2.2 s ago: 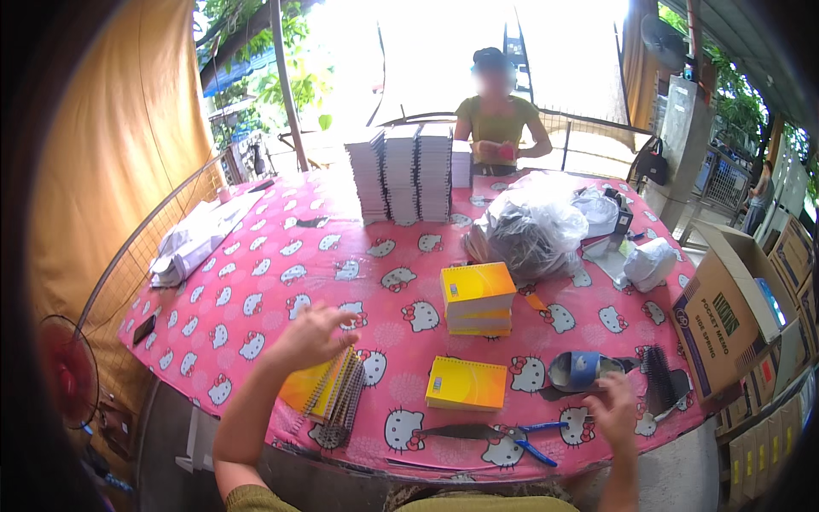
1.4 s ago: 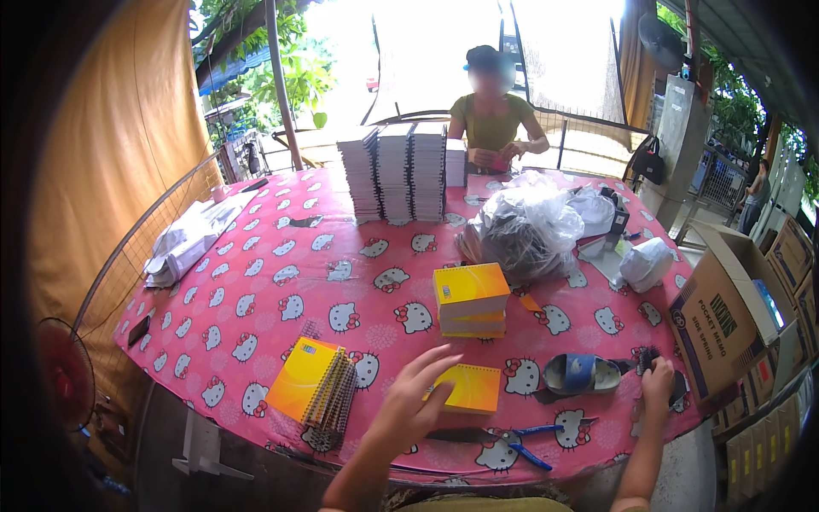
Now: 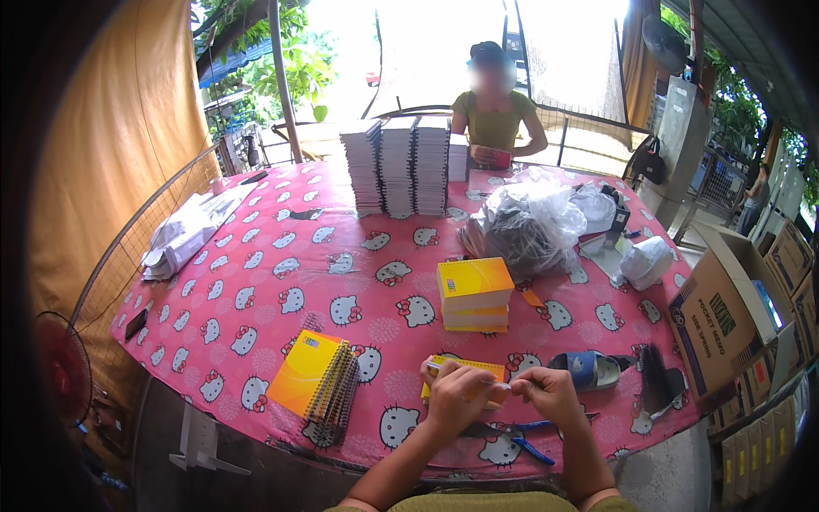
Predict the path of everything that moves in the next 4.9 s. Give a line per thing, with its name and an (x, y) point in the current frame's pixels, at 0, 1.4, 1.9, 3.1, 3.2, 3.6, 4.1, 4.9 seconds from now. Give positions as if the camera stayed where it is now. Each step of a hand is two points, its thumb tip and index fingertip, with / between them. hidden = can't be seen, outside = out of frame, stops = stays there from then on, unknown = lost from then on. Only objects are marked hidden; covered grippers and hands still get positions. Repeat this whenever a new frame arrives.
blue slide sandal: (585, 371) (585, 371) (580, 371) (519, 358) (551, 356) (498, 345) (531, 335) (580, 377)
yellow pocket notebook: (468, 383) (474, 382) (474, 382) (476, 381) (479, 386) (476, 388) (478, 388) (483, 407)
black spiral binding coil: (518, 387) (518, 387) (529, 389) (503, 386) (502, 385) (483, 382) (484, 377) (495, 402)
left hand: (497, 387)/(490, 381) (488, 387)/(487, 377) (491, 389)/(489, 373) (486, 394)/(482, 365) (477, 390)/(469, 363) (453, 377)/(445, 355) (444, 381)/(443, 366) (478, 409)/(477, 395)
right hand: (515, 386)/(516, 380) (506, 388)/(515, 381) (589, 388)/(606, 361) (529, 370)/(532, 350) (530, 382)/(528, 362) (510, 369)/(504, 345) (550, 360)/(562, 338) (493, 407)/(502, 394)

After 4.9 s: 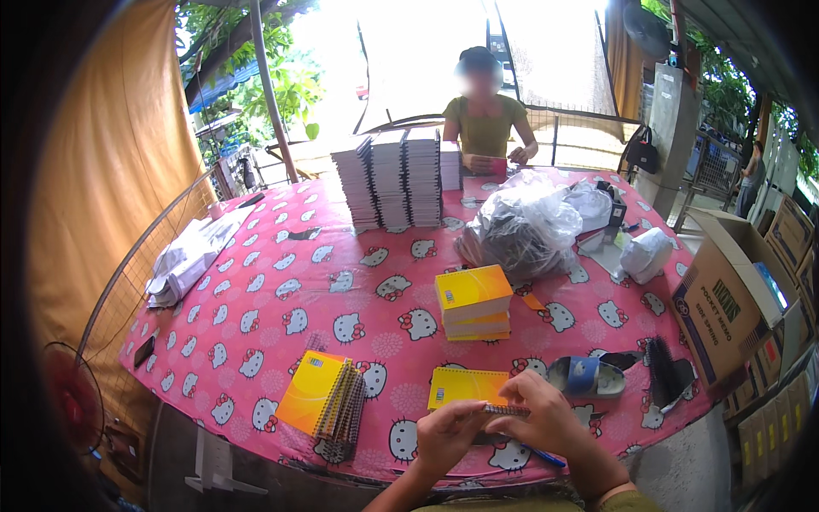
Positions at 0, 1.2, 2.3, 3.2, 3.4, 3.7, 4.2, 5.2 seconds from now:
yellow pocket notebook: (486, 416) (489, 418) (456, 422) (311, 392) stops
black spiral binding coil: (499, 410) (498, 409) (461, 409) (338, 398) (337, 399) (340, 400) (339, 400) (330, 398)
left hand: (484, 417)/(481, 403) (483, 420)/(485, 406) (421, 431)/(411, 409) (264, 412)/(280, 399) (255, 421)/(276, 400) (251, 417)/(276, 395) (266, 376)/(312, 368) (484, 382)/(478, 372)
right hand: (497, 415)/(506, 401) (492, 413)/(502, 401) (469, 411)/(494, 349) (333, 343)/(341, 353) (334, 340)/(341, 346) (347, 340)/(348, 337) unknown

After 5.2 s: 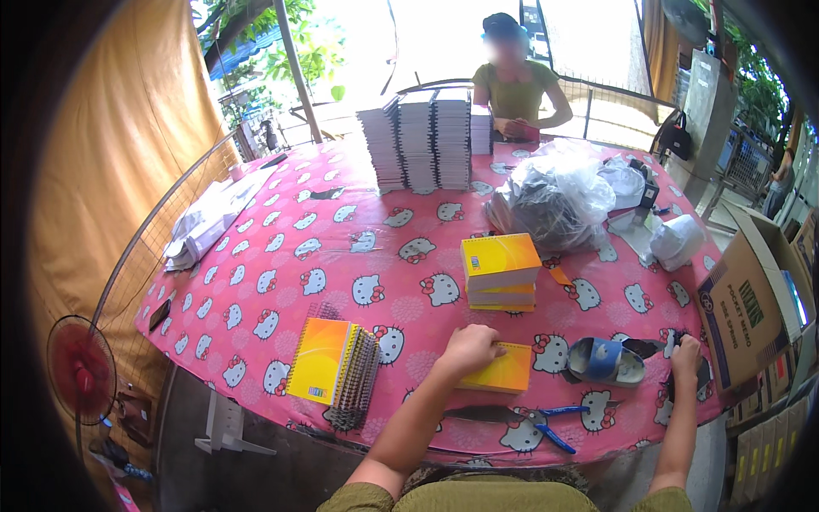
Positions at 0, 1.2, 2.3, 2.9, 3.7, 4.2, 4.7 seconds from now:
blue slide sandal: (605, 362) (605, 362) (605, 362) (617, 338) (590, 318) (542, 324) (588, 345)
black spiral binding coil: (672, 342) (547, 364) (527, 369) (553, 384) (525, 362) (510, 360) (508, 349)
left hand: (502, 354)/(497, 343) (509, 364)/(499, 356) (502, 373)/(496, 360) (503, 375)/(497, 352) (501, 359)/(492, 324) (469, 352)/(463, 330) (470, 358)/(467, 340)
right hand: (677, 348)/(682, 342) (541, 368)/(539, 361) (522, 370)/(527, 370) (619, 377)/(633, 355) (554, 352)/(550, 334) (536, 337)/(533, 319) (597, 350)/(611, 322)

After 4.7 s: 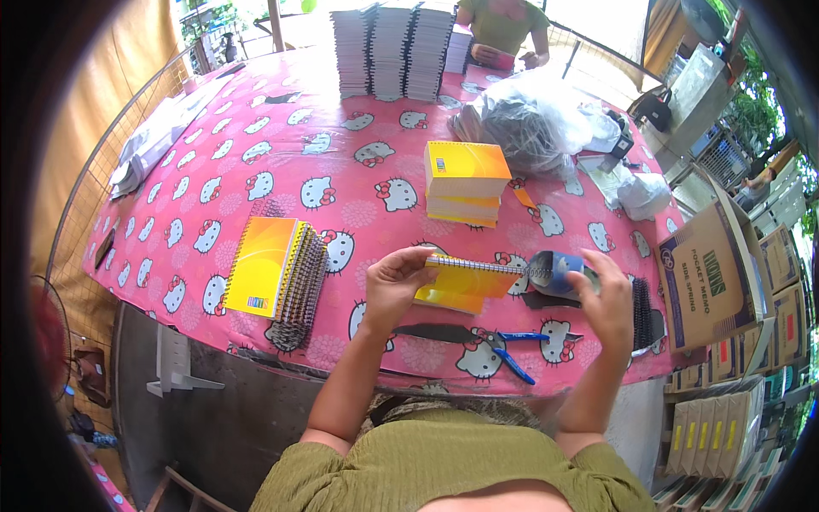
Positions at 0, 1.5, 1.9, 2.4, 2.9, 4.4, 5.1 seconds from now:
blue-handled cutting pliers: (500, 346) (472, 347) (505, 336) (521, 344) stops
yellow pocket notebook: (471, 276) (459, 282) (246, 277) (282, 252) stops
yellow pocket notebook: (450, 300) (450, 300) (450, 300) (482, 275) (478, 272) (488, 275) (484, 275)
black spiral binding coil: (476, 264) (478, 288) (266, 275) (280, 267) (293, 260) stops
black spiral binding coil: hidden hidden (612, 298) (612, 298) (612, 298) (516, 291) (505, 290)
left hand: (434, 269)/(432, 249) (453, 317)/(456, 312) (269, 192)/(284, 177) (321, 247)/(307, 169) (471, 286)/(479, 271) (484, 288)/(479, 271) (475, 289)/(476, 277)
right hand: (570, 280)/(586, 255) (486, 346)/(466, 350) (500, 323)/(517, 303) (500, 274)/(513, 269) (481, 294)/(491, 282) (509, 289)/(507, 279) (496, 295)/(502, 283)

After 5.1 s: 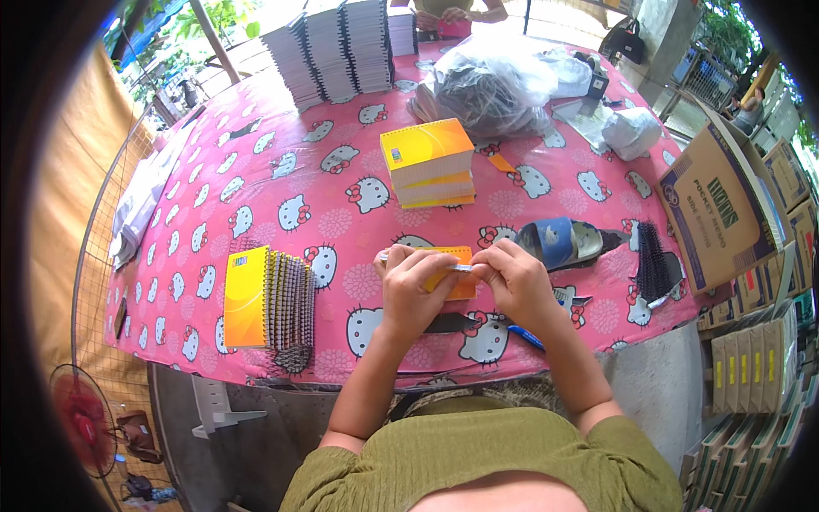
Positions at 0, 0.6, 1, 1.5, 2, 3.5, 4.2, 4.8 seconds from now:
blue slide sandal: (561, 242) (551, 207) (538, 240) (466, 222) (470, 207) (586, 235) stops
blue-handled cutting pliers: (520, 332) (520, 332) (520, 332) (520, 332) (520, 332) (481, 319) (503, 320) (503, 320)
yellow pocket notebook: (433, 271) (447, 274) (445, 269) (433, 267) (446, 265) (383, 273) (242, 299) (242, 299)
yellow pocket notebook: (453, 256) (453, 256) (453, 256) (453, 256) (453, 256) (453, 256) (453, 256) (433, 264)
black spiral binding coil: (484, 270) (523, 283) (504, 273) (473, 264) (456, 253) (379, 250) (265, 298) (265, 298)
black spiral binding coil: hidden hidden hidden hidden hidden hidden (644, 240) (568, 244)
left hand: (456, 275)/(453, 263) (453, 276)/(443, 259) (457, 270)/(442, 237) (425, 261)/(407, 236) (406, 264)/(400, 245) (340, 301)/(332, 321) (206, 336)/(188, 324) (444, 241)/(438, 233)
right hand: (478, 276)/(481, 263) (567, 242)/(573, 216) (507, 251)/(503, 229) (494, 236)/(479, 213) (501, 224)/(495, 203) (476, 340)/(480, 305) (641, 253)/(653, 253) (571, 251)/(571, 240)

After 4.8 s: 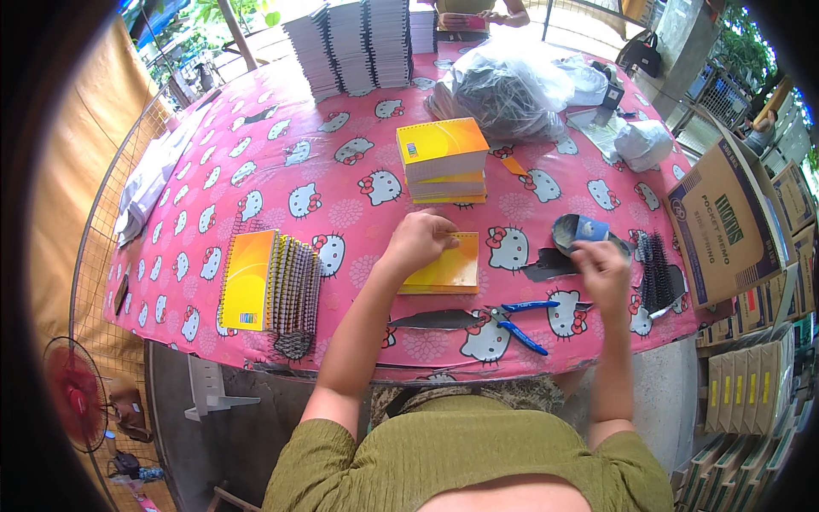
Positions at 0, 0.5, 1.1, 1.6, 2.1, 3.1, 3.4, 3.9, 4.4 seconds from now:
blue slide sandal: (589, 237) (589, 237) (589, 237) (589, 237) (589, 237) (490, 227) (504, 216) (519, 199) (556, 235)
yellow pocket notebook: (443, 260) (445, 261) (450, 261) (442, 266) (445, 270) (456, 273) (443, 276) (445, 261) (433, 269)
black spiral binding coil: (576, 251) (508, 258) (486, 263) (474, 269) (511, 280) (499, 277) (455, 265) (453, 248) (461, 266)
left hand: (455, 238)/(450, 230) (465, 265)/(459, 256) (456, 268)/(451, 252) (450, 274)/(448, 258) (450, 275)/(447, 257) (452, 274)/(439, 235) (420, 266)/(404, 245) (412, 262)/(405, 244) (449, 305)/(446, 298)
right hand: (579, 257)/(579, 247) (504, 262)/(504, 249) (476, 263)/(487, 252) (466, 273)/(475, 258) (553, 232)/(563, 213) (517, 241)/(515, 224) (490, 241)/(483, 220) (552, 220)/(551, 198) (513, 340)/(522, 308)

